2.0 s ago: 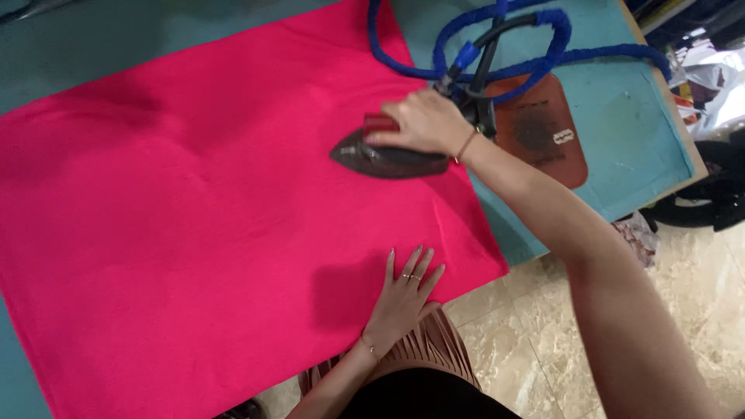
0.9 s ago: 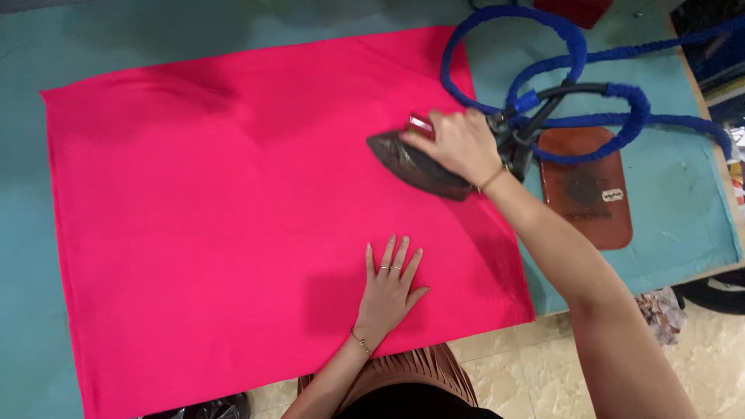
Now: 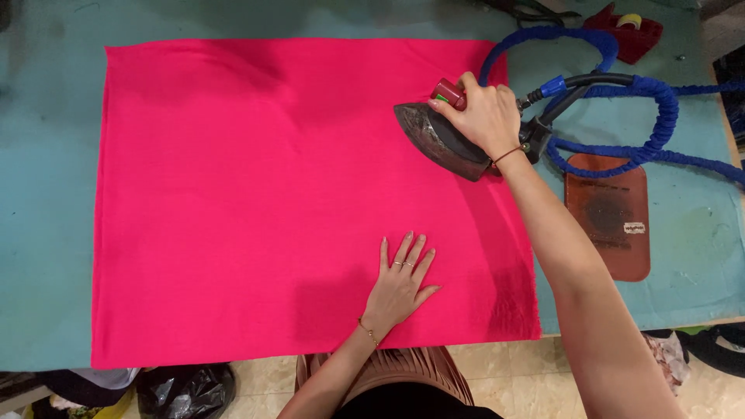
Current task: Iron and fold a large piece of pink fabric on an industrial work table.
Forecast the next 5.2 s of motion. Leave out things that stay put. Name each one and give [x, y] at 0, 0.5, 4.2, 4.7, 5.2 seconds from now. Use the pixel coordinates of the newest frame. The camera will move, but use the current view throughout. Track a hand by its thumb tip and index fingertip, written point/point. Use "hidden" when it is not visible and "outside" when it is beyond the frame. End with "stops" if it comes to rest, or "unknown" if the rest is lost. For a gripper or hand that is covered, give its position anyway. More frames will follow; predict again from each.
pink fabric: [312, 196] [312, 196] [324, 178] [322, 181] [309, 183]
steam iron with red handle and blue hose: [462, 135] [455, 142] [629, 219] stops
right hand: [431, 102]/[465, 90] [427, 123]/[454, 105] [515, 243]/[518, 239] [524, 230]/[534, 223] [527, 224]/[531, 222]

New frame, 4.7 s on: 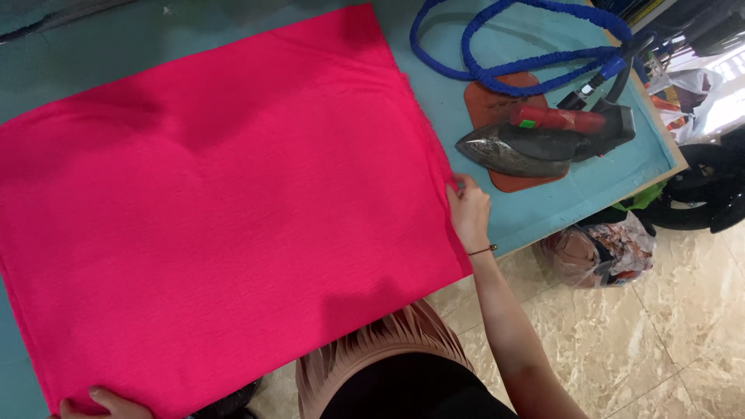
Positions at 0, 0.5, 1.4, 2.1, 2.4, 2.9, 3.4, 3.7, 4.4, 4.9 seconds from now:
pink fabric: [231, 218] [228, 220] [276, 195] [263, 243] [285, 236] [288, 224] [253, 254] [244, 251] stops
steam iron with red handle and blue hose: [541, 140] [541, 140] [541, 140] [541, 140] [541, 140] [541, 140] [541, 140] [541, 140] [526, 139] [507, 153]
right hand: [449, 186]/[457, 176] [446, 181]/[449, 177] [481, 190]/[494, 190] [540, 225]/[538, 223] [526, 261]/[525, 255] [507, 272]/[504, 265] [458, 248]/[467, 236] [381, 159]/[381, 142] [495, 144]/[508, 88] [480, 150]/[499, 122]

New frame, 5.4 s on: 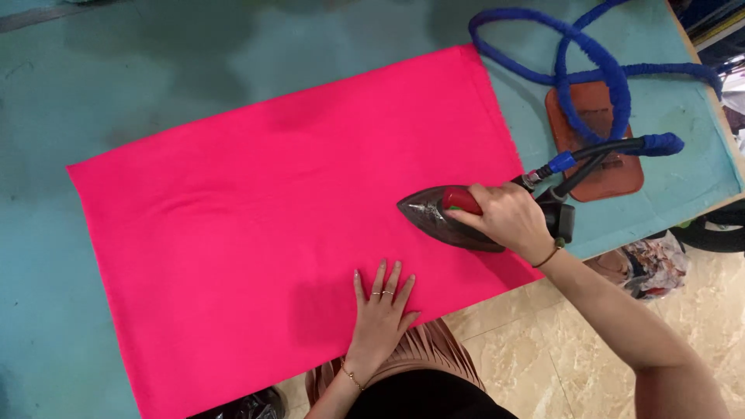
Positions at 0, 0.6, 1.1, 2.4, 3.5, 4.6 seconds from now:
steam iron with red handle and blue hose: [477, 216] [457, 158] [460, 183] [461, 118] [469, 165] [406, 144]
left hand: [419, 313]/[411, 275] [427, 305]/[417, 264] [425, 303]/[416, 264] [426, 301]/[415, 260] [418, 297]/[409, 266] [411, 296]/[391, 262]
right hand: [452, 216]/[472, 191] [429, 131]/[464, 132] [432, 159]/[465, 157] [430, 86]/[466, 86] [440, 155]/[471, 140] [367, 127]/[404, 119]

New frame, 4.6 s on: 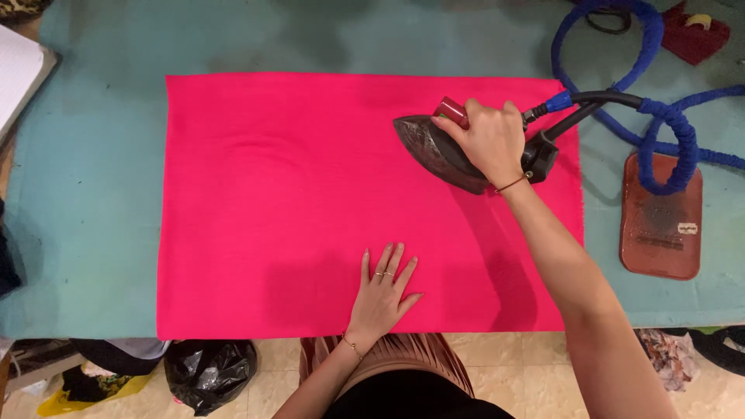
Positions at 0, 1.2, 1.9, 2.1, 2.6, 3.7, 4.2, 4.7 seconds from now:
steam iron with red handle and blue hose: [463, 149] [405, 120] [456, 215] [459, 258] [402, 206] [400, 217] [363, 264] [304, 197]
left hand: [422, 295]/[412, 258] [416, 295]/[408, 257] [306, 258]/[274, 230] [286, 260]/[254, 235] [289, 263]/[257, 239] [281, 260]/[248, 239] [232, 262]/[200, 245] [213, 265]/[178, 246]
right hand: [435, 121]/[471, 124] [368, 91]/[406, 88] [425, 203]/[454, 190] [428, 261]/[446, 228] [370, 202]/[404, 191] [369, 224]/[395, 201] [330, 276]/[344, 237] [266, 190]/[299, 179]

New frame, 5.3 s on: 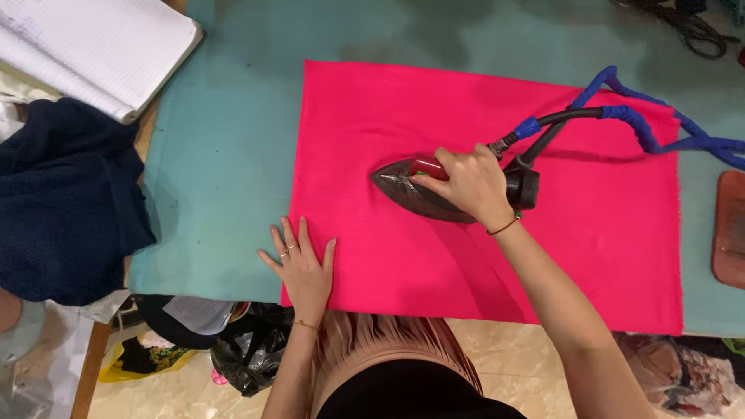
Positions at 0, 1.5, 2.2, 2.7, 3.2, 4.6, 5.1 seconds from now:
steam iron with red handle and blue hose: [449, 189] [468, 142] [460, 117] [468, 152] [443, 229] [404, 174] [405, 178]
left hand: [334, 241]/[300, 220] [334, 246]/[300, 224] [333, 246]/[300, 223] [331, 243]/[297, 221] [332, 245]/[296, 225] [295, 243]/[282, 229] [288, 241]/[282, 229]
right hand: [416, 181]/[447, 167] [438, 108]/[473, 113] [431, 79]/[463, 87] [437, 127]/[471, 122] [409, 244]/[438, 220] [372, 161]/[406, 150] [381, 171]/[412, 157]

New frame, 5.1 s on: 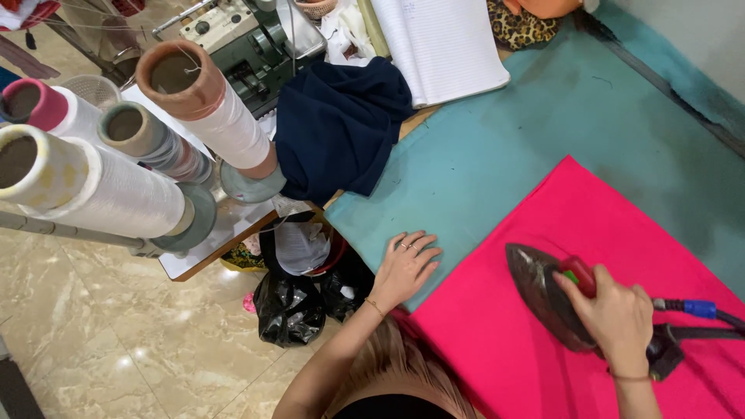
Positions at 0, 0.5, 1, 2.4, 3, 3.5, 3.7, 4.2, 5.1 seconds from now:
steam iron with red handle and blue hose: [576, 303] [537, 323] [552, 286] [539, 289] [508, 335] [528, 273] [529, 273] [490, 315] [518, 335]
left hand: [436, 264]/[439, 252] [435, 267]/[439, 257] [432, 265]/[435, 256] [425, 268]/[424, 253] [416, 264]/[417, 245] [423, 256]/[427, 241] [421, 251]/[426, 240] [410, 242]/[418, 235] [427, 273]/[429, 251]
right hand: [559, 279]/[597, 291] [524, 305]/[554, 302] [537, 257]/[570, 272] [520, 257]/[552, 265] [476, 319]/[511, 319] [508, 246]/[542, 260] [507, 246]/[540, 260] [452, 303]/[492, 289] [496, 310]/[531, 322]

